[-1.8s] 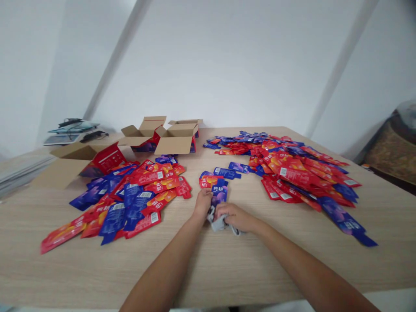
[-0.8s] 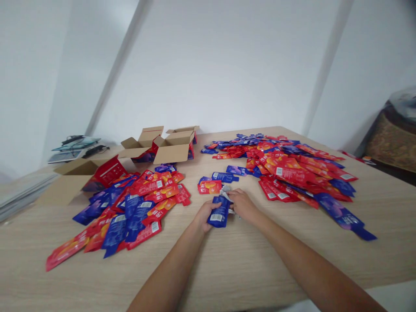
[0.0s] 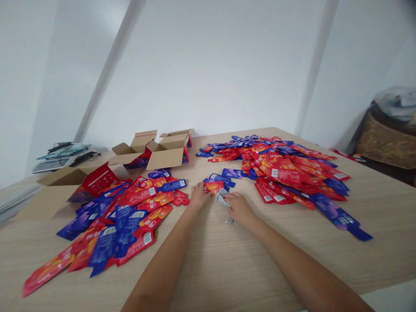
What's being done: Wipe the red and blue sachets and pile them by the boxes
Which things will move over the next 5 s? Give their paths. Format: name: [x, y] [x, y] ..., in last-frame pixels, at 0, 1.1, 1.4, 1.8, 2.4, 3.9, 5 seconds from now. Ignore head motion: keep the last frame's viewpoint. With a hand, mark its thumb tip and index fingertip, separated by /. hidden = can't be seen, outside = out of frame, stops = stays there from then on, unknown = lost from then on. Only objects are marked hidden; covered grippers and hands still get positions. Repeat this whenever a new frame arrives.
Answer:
grey cloth: [224, 199] [214, 205] [236, 192] [231, 198] [211, 202] [219, 224] [209, 208]
red sachet: [213, 186] [224, 203] [222, 202] [223, 208] [222, 222] [175, 184] [175, 184]
blue sachet: [222, 179] [222, 179] [222, 179] [222, 179] [222, 179] [222, 179] [221, 200]
left hand: [213, 193]/[207, 183] [220, 207]/[218, 204] [218, 206]/[216, 204] [214, 203]/[211, 195] [214, 195]/[222, 198] [222, 175]/[219, 170] [216, 204]/[217, 201]
right hand: [231, 208]/[222, 204] [221, 216]/[208, 204] [241, 200]/[232, 191] [235, 200]/[227, 195] [220, 210]/[209, 199] [225, 222]/[212, 226] [219, 216]/[206, 202]

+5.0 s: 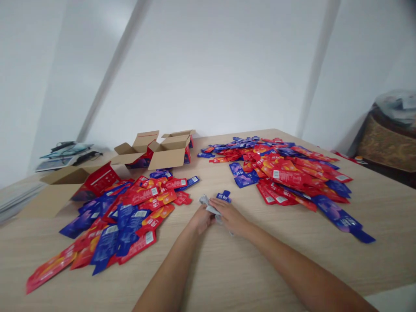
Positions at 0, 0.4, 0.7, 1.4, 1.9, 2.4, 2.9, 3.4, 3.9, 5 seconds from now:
grey cloth: [211, 207] [232, 190] [218, 211] [215, 202] [235, 188] [242, 181] [243, 178] [230, 189] [212, 203] [236, 189]
blue sachet: [222, 199] [221, 206] [218, 197] [226, 200] [217, 197] [150, 217] stops
blue sachet: [246, 179] [246, 179] [246, 179] [246, 179] [246, 179] [246, 179] [236, 190] [226, 202] [225, 196] [169, 178]
left hand: [217, 204]/[219, 201] [219, 208]/[224, 207] [213, 200]/[219, 201] [213, 213]/[218, 203] [209, 199]/[206, 200] [218, 188]/[217, 189] [241, 194]/[246, 188] [222, 211]/[225, 205] [221, 203]/[219, 205] [187, 190]/[188, 191]
right hand: [220, 215]/[207, 202] [239, 200]/[228, 187] [226, 216]/[211, 213] [225, 212]/[213, 201] [242, 198]/[234, 189] [249, 188]/[243, 180] [247, 188]/[243, 178] [237, 200]/[229, 192] [224, 210]/[213, 196] [244, 198]/[236, 188]

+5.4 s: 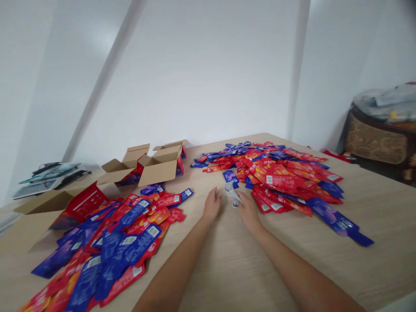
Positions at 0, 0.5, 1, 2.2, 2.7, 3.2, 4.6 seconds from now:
grey cloth: [233, 196] [238, 190] [208, 220] [209, 222] [226, 203] [223, 209] hidden
blue sachet: [231, 178] [224, 178] [211, 231] [213, 230] [184, 203] [149, 217] [149, 217]
left hand: [219, 195]/[218, 188] [228, 186]/[230, 180] [213, 232]/[215, 222] [212, 231]/[213, 226] [187, 212]/[186, 206] unknown
right hand: [241, 204]/[234, 192] [243, 197]/[239, 187] [220, 225]/[210, 217] [226, 227]/[209, 218] [236, 214]/[225, 205] [233, 220]/[222, 209] unknown

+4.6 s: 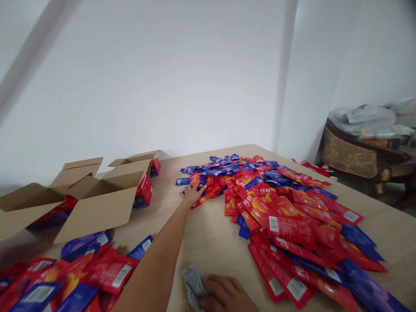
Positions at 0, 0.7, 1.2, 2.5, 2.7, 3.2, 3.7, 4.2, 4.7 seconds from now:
grey cloth: hidden [248, 255] [237, 261] outside outside outside [229, 287] [224, 298] [231, 283]

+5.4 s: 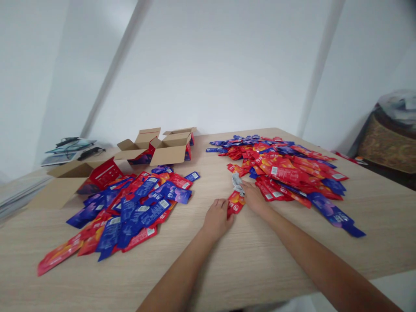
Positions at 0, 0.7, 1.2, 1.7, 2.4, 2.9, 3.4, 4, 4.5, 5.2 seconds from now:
grey cloth: [237, 184] [243, 184] [247, 181] [253, 173] [228, 192] [226, 214] [239, 186] [252, 176] [220, 198] [219, 201]
red sachet: [235, 204] [230, 203] [250, 219] [247, 203] [227, 204] [218, 195] [162, 188] stops
red sachet: [237, 170] [237, 170] [237, 170] [237, 170] [237, 170] [237, 170] [237, 170] [239, 175] [228, 203] [232, 196]
left hand: [233, 215]/[233, 202] [228, 208]/[226, 192] [239, 219]/[234, 200] [238, 209]/[239, 209] [224, 205]/[222, 205] [213, 196]/[211, 198] [218, 186]/[217, 187] [239, 191]/[246, 187] [228, 214]/[227, 201] [225, 212]/[221, 197]
right hand: [245, 195]/[238, 185] [245, 187]/[240, 182] [250, 184]/[246, 176] [256, 180]/[253, 172] [238, 200]/[227, 191] [238, 214]/[227, 217] [246, 190]/[238, 184] [257, 182]/[253, 174] [231, 210]/[219, 198] [231, 210]/[216, 204]

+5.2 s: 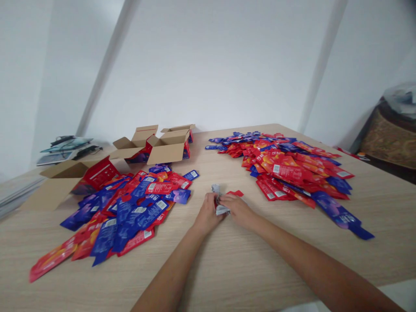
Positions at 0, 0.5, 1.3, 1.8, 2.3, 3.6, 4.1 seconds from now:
grey cloth: [219, 201] [233, 189] [214, 203] [234, 188] [232, 197] [226, 205] [222, 202]
red sachet: [232, 197] [226, 204] [220, 193] [197, 188] [164, 197] stops
left hand: [225, 213]/[221, 197] [227, 212]/[222, 196] [215, 202]/[212, 196] [194, 190]/[189, 187] [225, 201]/[217, 189] [211, 195]/[212, 194] [196, 189]/[196, 187]
right hand: [231, 211]/[216, 205] [244, 199]/[230, 193] [228, 215]/[214, 201] [244, 198]/[234, 188] unknown

